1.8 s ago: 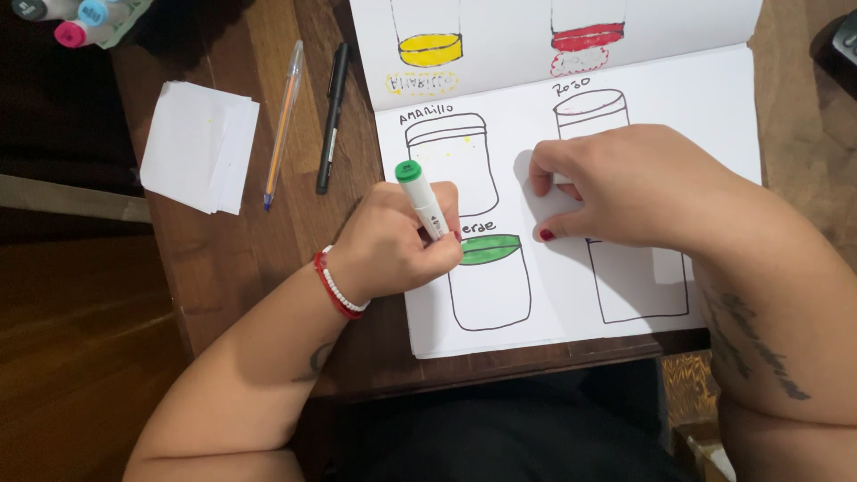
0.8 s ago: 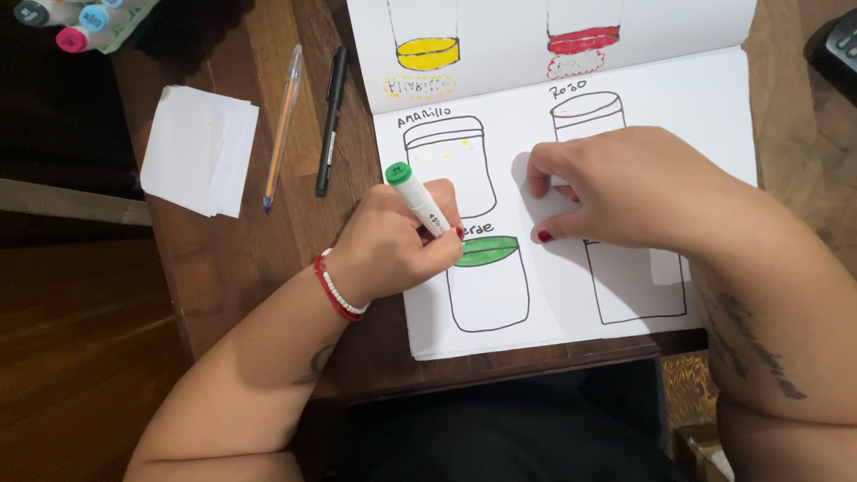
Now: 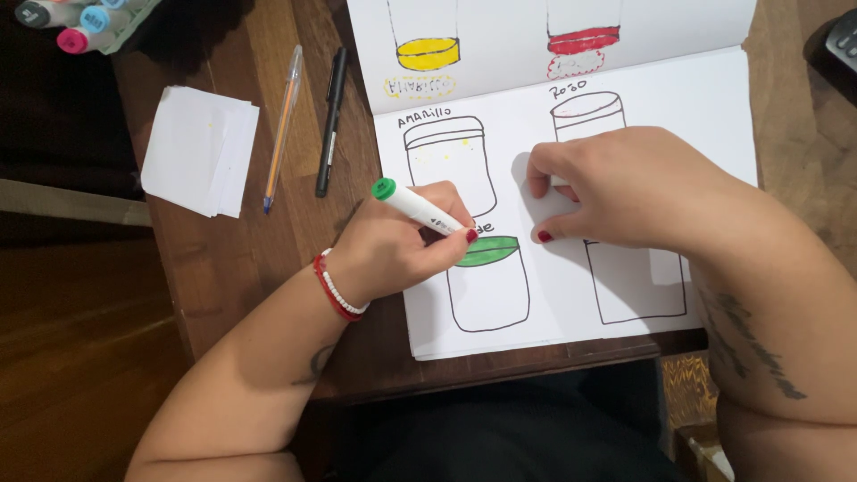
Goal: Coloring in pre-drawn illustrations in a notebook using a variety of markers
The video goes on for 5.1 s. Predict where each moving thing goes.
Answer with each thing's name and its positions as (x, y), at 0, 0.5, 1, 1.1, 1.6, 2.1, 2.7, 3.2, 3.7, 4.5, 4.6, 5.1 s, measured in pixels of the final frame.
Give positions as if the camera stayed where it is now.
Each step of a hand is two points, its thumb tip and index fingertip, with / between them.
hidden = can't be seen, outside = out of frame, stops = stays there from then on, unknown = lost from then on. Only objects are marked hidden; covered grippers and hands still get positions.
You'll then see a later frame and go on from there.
white marker with green end: (420, 209) (421, 202) (425, 202) (426, 204) (412, 186) (425, 188) (433, 205) (429, 214) (437, 213) (428, 201) (425, 200) (416, 196)
left hand: (464, 236)/(460, 240) (453, 238)/(446, 241) (448, 241)/(444, 243) (452, 238)/(452, 240) (455, 224)/(457, 221) (463, 227)/(461, 223) (481, 218)/(480, 209) (482, 219)/(479, 214) (482, 223)/(480, 223) (475, 210)/(472, 211) (472, 208)/(470, 211) (461, 203)/(456, 216)

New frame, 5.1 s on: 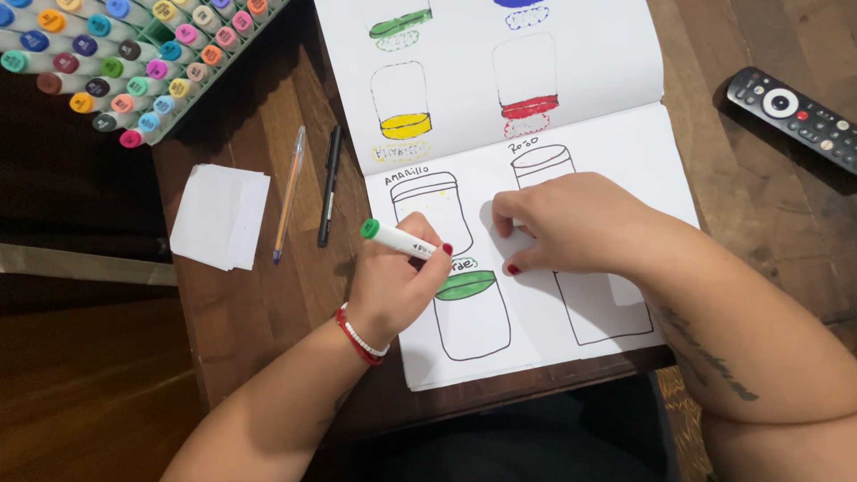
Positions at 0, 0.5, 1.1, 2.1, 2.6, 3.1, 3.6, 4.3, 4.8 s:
white marker with green end: (402, 241) (397, 238) (401, 239) (413, 246) (382, 239) (404, 266) (415, 262) (108, 19) hidden
left hand: (441, 245)/(437, 256) (431, 247)/(426, 258) (430, 257)/(420, 267) (452, 255)/(450, 264) (440, 234)/(436, 224) (457, 263)/(455, 254) (449, 288)/(470, 253) (127, 12)/(133, 26) (67, 113)/(57, 90)
right hand: (516, 269)/(508, 235) (516, 268)/(508, 236) (516, 269)/(508, 237) (517, 270)/(510, 238) (498, 276)/(485, 239) (462, 284)/(437, 237) (473, 271)/(427, 218) (460, 234)/(490, 246) (458, 247)/(478, 258)

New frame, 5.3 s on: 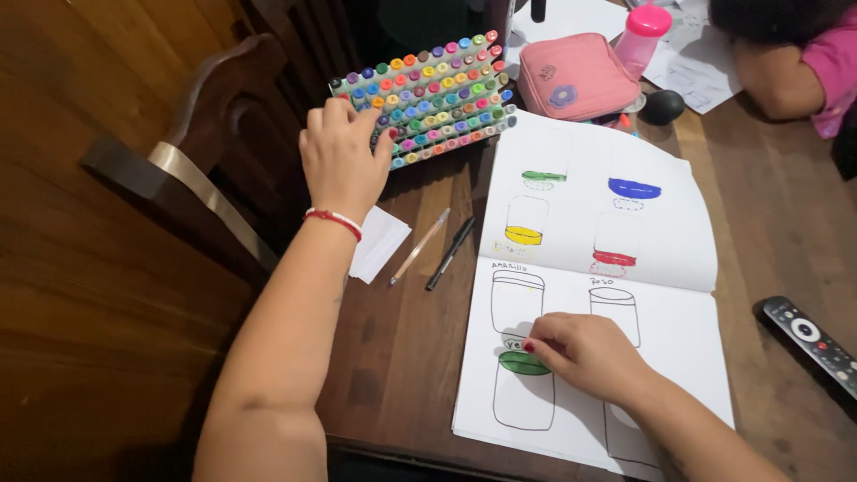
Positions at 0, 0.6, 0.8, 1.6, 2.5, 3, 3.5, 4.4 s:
white marker with dark blue end: hidden (370, 74) (404, 94) (502, 296) (420, 274) (601, 336) (620, 353) (626, 354)
left hand: (385, 130)/(375, 118) (372, 86)/(367, 73) (410, 91)/(404, 87) (477, 270)/(475, 265) (459, 258)/(444, 271) (654, 371)/(656, 360) (653, 388)/(651, 380) (660, 388)/(655, 382)
right hand: (530, 344)/(538, 352) (529, 348)/(539, 356) (536, 345)/(539, 350) (550, 322)/(532, 341) (648, 285)/(644, 298) (689, 384)/(693, 363) stops

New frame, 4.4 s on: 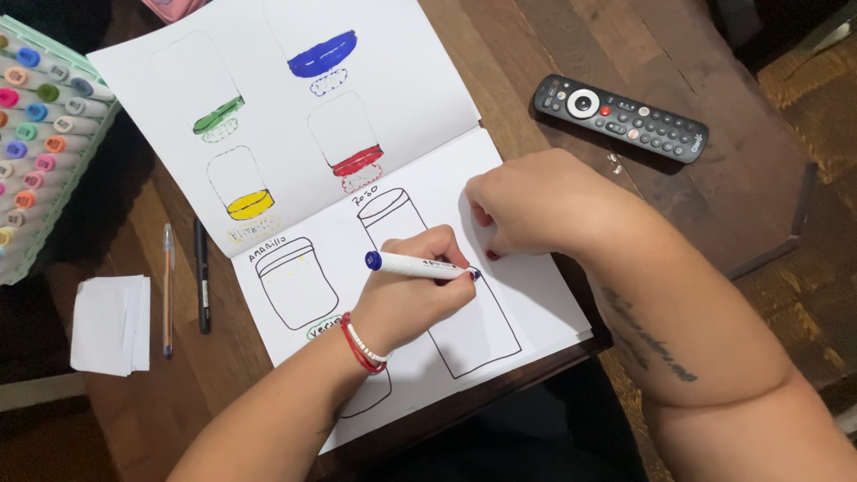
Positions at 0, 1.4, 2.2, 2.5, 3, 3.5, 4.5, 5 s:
white marker with dark blue end: (418, 266) (402, 270) (386, 276) (379, 277) (370, 279) (344, 269) (420, 259) (395, 265)
left hand: (467, 278)/(461, 274) (452, 293)/(442, 288) (435, 301)/(428, 295) (428, 302)/(421, 297) (418, 307)/(409, 303) (407, 295)/(401, 289) (464, 283)/(457, 279) (445, 295)/(436, 292)

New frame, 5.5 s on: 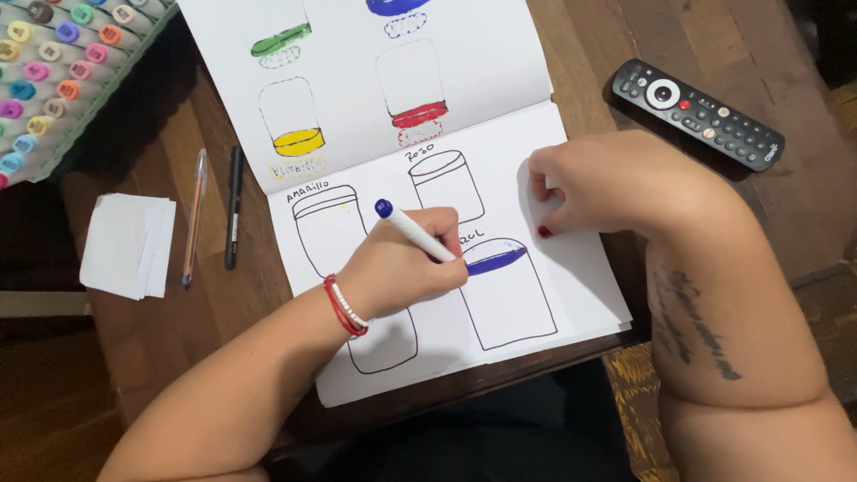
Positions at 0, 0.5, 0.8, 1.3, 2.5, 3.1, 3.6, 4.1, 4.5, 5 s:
white marker with dark blue end: (416, 232) (421, 225) (438, 220) (463, 213) (414, 252) (459, 225) (475, 206) (465, 196) (437, 199) (407, 218)
left hand: (467, 266)/(453, 263) (475, 263)/(461, 258) (484, 265)/(472, 259) (502, 257)/(496, 254) (470, 264)/(458, 263) (511, 251)/(507, 241) (518, 246)/(516, 241) (512, 239)/(504, 237) (484, 240)/(477, 239) (457, 255)/(451, 254)

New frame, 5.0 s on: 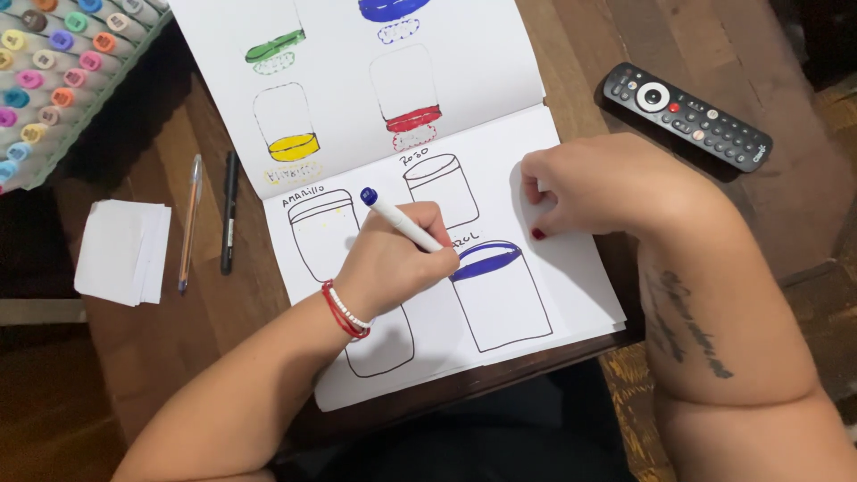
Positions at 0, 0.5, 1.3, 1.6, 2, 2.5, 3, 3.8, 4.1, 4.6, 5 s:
white marker with dark blue end: (402, 221) (399, 228) (433, 218) (456, 211) (474, 207) (475, 213) (450, 205) (416, 223) (418, 222) (431, 232) (427, 231)
left hand: (451, 257)/(445, 257) (445, 268)/(439, 267) (478, 256)/(472, 256) (496, 254)/(490, 249) (516, 251)/(508, 249) (519, 249)/(509, 248) (508, 238)/(497, 235) (465, 260)/(464, 256) (459, 258)/(453, 260) (453, 264)/(445, 266) (453, 262)/(445, 264)
right hand: (543, 237)/(544, 208) (544, 238)/(542, 209) (546, 237)/(543, 209) (544, 238)/(541, 208) (543, 239)/(539, 211) (546, 241)/(540, 211) (542, 239)/(540, 207) (529, 238)/(532, 205) (528, 242)/(527, 211) stops

